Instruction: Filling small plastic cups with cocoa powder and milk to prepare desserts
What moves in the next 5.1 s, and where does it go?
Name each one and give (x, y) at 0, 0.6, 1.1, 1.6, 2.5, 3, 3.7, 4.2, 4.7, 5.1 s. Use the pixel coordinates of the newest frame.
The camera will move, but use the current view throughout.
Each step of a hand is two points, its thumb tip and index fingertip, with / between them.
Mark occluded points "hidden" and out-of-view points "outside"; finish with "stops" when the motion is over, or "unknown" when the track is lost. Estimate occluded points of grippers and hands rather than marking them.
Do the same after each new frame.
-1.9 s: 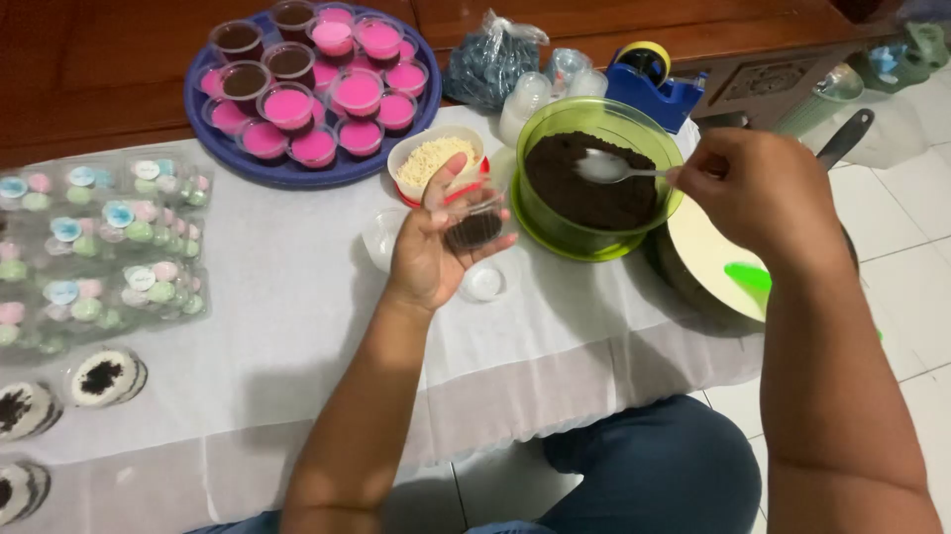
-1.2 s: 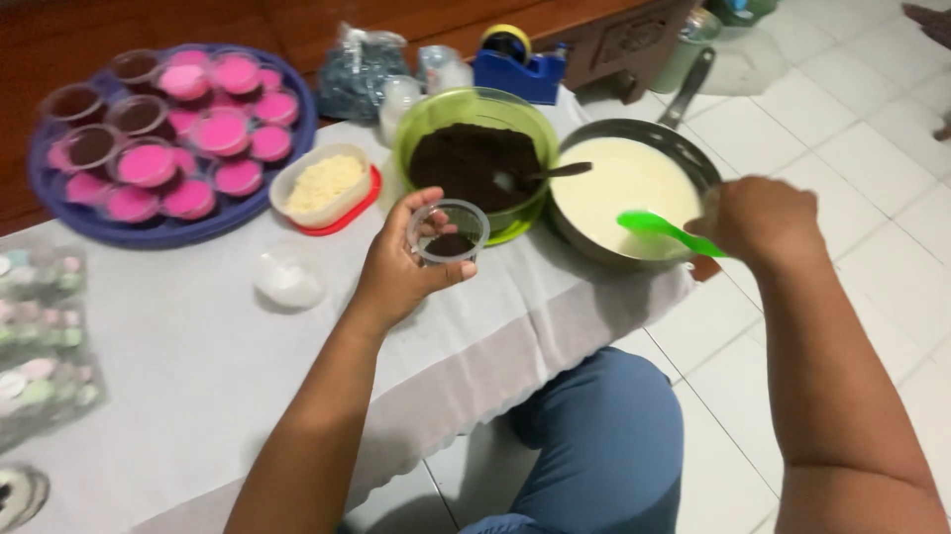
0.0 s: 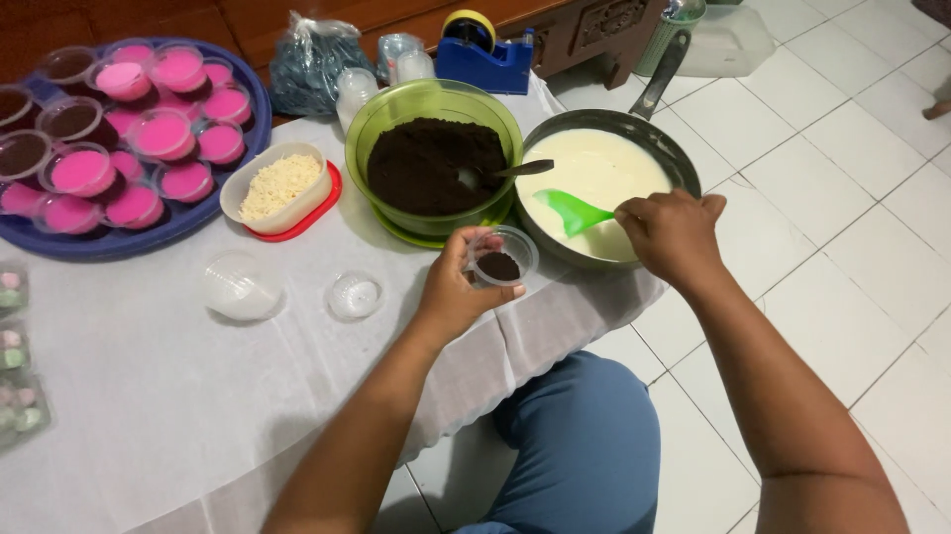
green plastic ladle: (597, 217) (662, 189) (696, 168) (664, 196) (663, 211) (670, 200) (595, 232) (511, 287) hidden hidden
small clear plastic cup: (501, 258) (546, 240) (592, 210) (583, 210) (580, 214) (585, 220) (378, 303) (53, 434) (42, 464) (42, 464)
left hand: (522, 294)/(488, 232) (567, 271)/(527, 210) (616, 242)/(571, 150) (600, 240)/(541, 154) (599, 242)/(555, 174) (598, 250)/(564, 174) (406, 335)/(342, 269) (89, 444)/outside (3, 484)/outside outside
right hand: (625, 217)/(623, 214) (711, 203)/(706, 204) (755, 180)/(749, 173) (717, 199)/(727, 199) (711, 223)/(720, 216) (708, 227)/(708, 220) (629, 247)/(630, 232) (358, 376)/(339, 352) (173, 464)/(156, 451) (176, 450)/(159, 436)

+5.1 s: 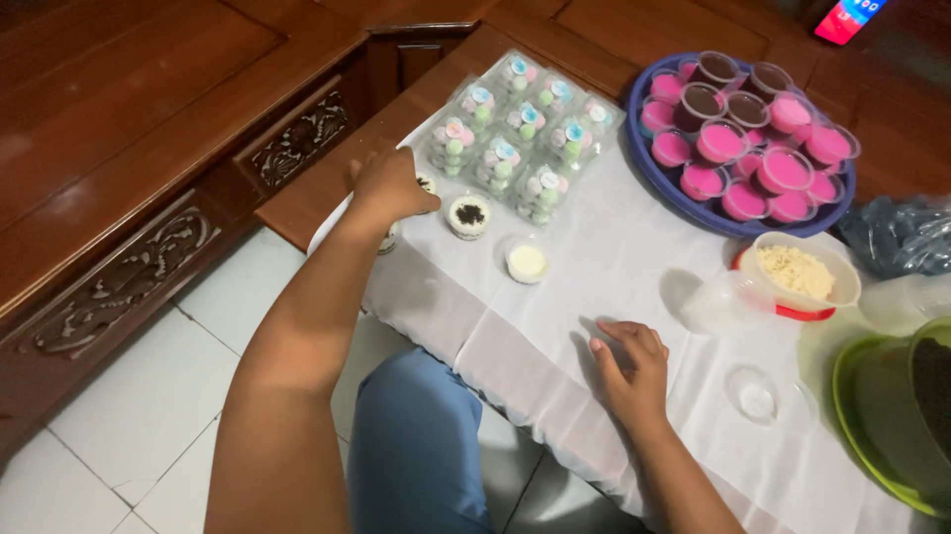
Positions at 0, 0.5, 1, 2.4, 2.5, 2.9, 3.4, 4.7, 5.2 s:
small clear plastic cup: (525, 260) (525, 260) (525, 260) (525, 260) (525, 260) (525, 260) (525, 260) (415, 203) (391, 204)
dessert cup with cocoa topping: (422, 185) (391, 138) stops
dessert cup with cocoa topping: (388, 236) (388, 236) (376, 226) (342, 173) stops
dessert cup with cocoa topping: (468, 215) (468, 215) (468, 215) (468, 215) (473, 205) (445, 185) (426, 172) stops
left hand: (441, 205)/(406, 168) (398, 153)/(376, 137) (385, 236)/(379, 189) (468, 209)/(434, 151) (481, 233)/(454, 169) (461, 206)/(429, 165) (440, 186)/(407, 155) (430, 226)/(401, 175) (414, 219)/(369, 193)

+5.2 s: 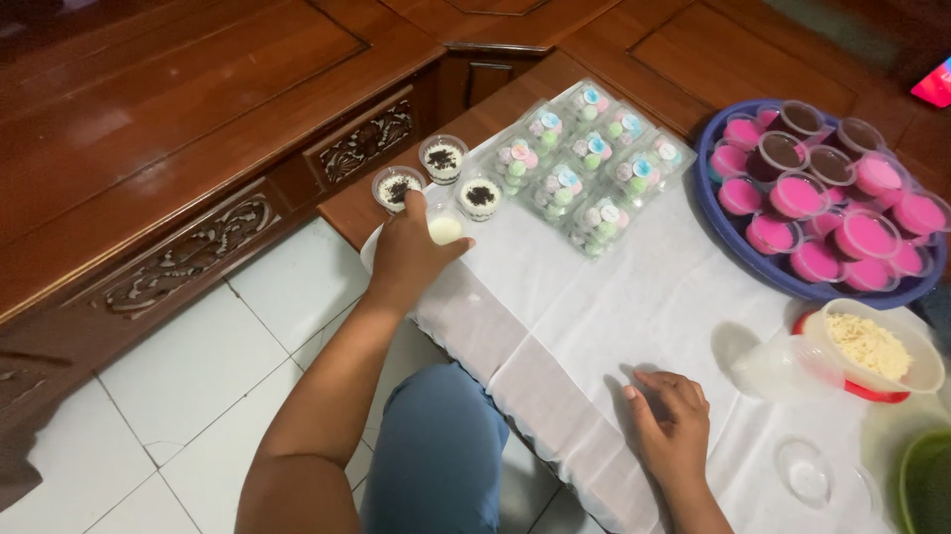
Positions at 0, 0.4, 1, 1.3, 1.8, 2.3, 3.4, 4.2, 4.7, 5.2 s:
small clear plastic cup: (804, 469) (804, 469) (804, 469) (804, 469) (803, 449) (839, 439) outside (913, 525) (897, 503) (890, 500)
left hand: (465, 245)/(426, 216) (456, 247)/(417, 213) (683, 417)/(698, 375) (825, 515)/(886, 443) (850, 503)/(868, 441) (917, 508)/(919, 433) outside outside outside outside
right hand: (625, 393)/(633, 379) (622, 393)/(632, 379) (778, 416)/(780, 409) outside outside outside outside outside outside outside

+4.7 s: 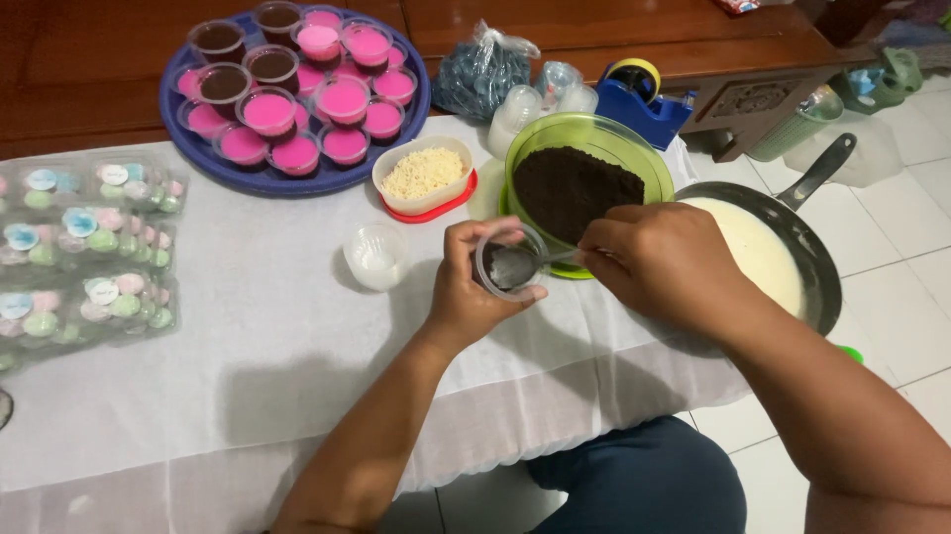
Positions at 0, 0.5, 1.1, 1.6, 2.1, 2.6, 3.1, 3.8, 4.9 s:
metal spoon: (553, 260) (547, 262) (539, 265) (537, 264) (548, 262) (643, 201) (644, 220) (703, 228) (703, 228)
green plastic ladle: (848, 355) (848, 355) (848, 355) (848, 355) (848, 355) (848, 355) (848, 355) (837, 315) (812, 287)
small clear plastic cup: (511, 261) (504, 266) (495, 265) (493, 261) (486, 255) (458, 215) (547, 298) (541, 317) (611, 310)
left hand: (545, 296)/(489, 229) (542, 284)/(476, 236) (530, 293)/(450, 224) (527, 290)/(443, 224) (525, 277)/(439, 222) (425, 217)/(446, 150) (556, 336)/(546, 262) (546, 359)/(541, 286) (634, 355)/(602, 274)
right hand: (589, 256)/(597, 252) (587, 263)/(595, 257) (580, 267)/(589, 262) (581, 264)/(587, 262) (589, 262)/(597, 256) (668, 205)/(685, 210) (647, 207)/(655, 212) (826, 333)/(808, 306) (789, 290)/(774, 294)

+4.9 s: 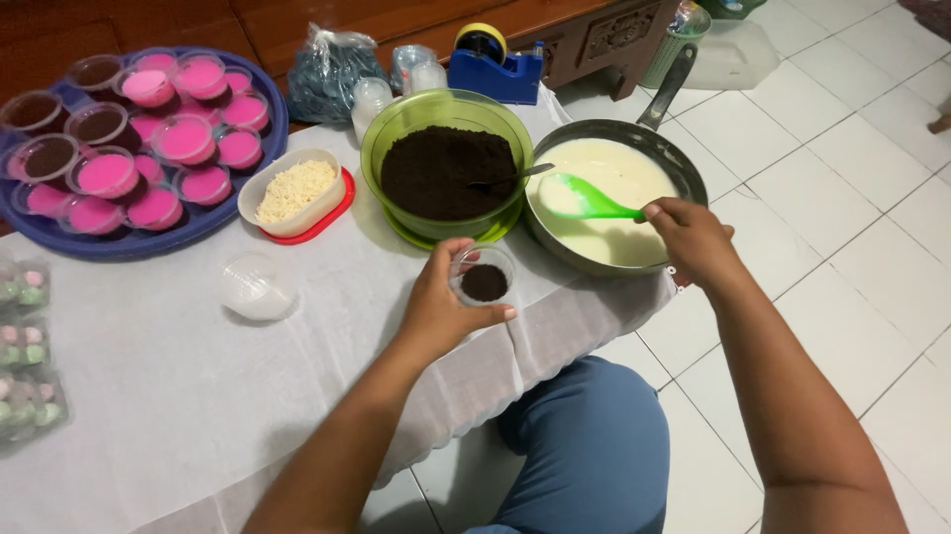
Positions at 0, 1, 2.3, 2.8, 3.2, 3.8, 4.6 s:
green plastic ladle: (612, 208) (699, 171) (642, 216) (636, 218) (640, 217) (666, 190) (553, 291)
small clear plastic cup: (483, 277) (584, 211) (560, 218) (559, 222) (561, 224) (551, 230) (196, 360)
left hand: (511, 315)/(468, 244) (619, 236)/(572, 182) (596, 251)/(548, 178) (593, 250)/(542, 186) (588, 254)/(544, 184) (577, 264)/(537, 192) (219, 395)/(165, 330)
right hand: (647, 211)/(640, 218) (748, 194)/(748, 190) (695, 231)/(699, 225) (694, 237)/(697, 229) (694, 242)/(697, 234) (718, 222)/(714, 223) (425, 344)/(411, 317)

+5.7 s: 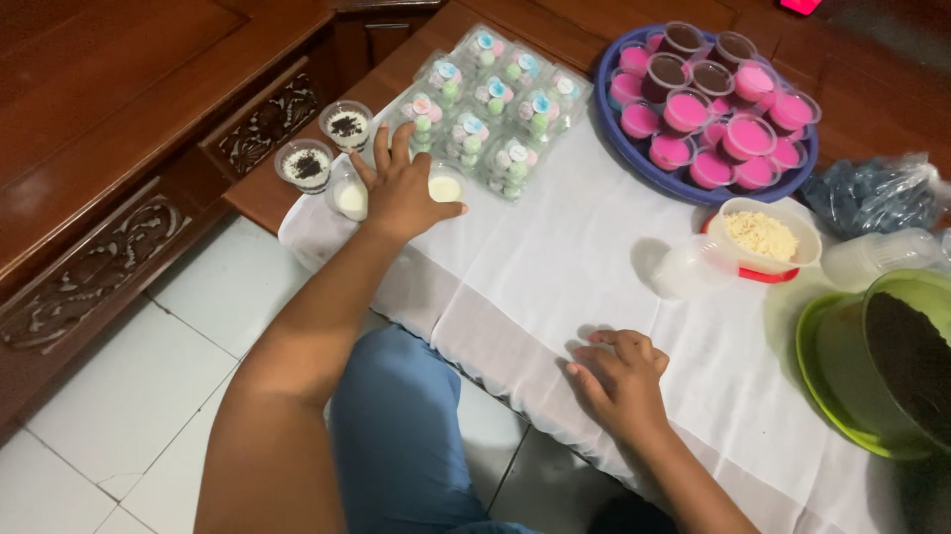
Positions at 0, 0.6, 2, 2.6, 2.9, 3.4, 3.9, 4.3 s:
small clear plastic cup: (443, 185) (461, 202) stops
small clear plastic cup: hidden hidden (811, 354) (889, 348) outside outside outside (945, 399)
left hand: (462, 209)/(427, 168) (658, 300)/(683, 233) (817, 394)/(815, 322) (910, 399)/(904, 321) outside (939, 418)/outside (915, 434)/outside (941, 452)/outside
right hand: (567, 367)/(575, 355) (753, 314)/(748, 309) outside outside outside outside outside outside

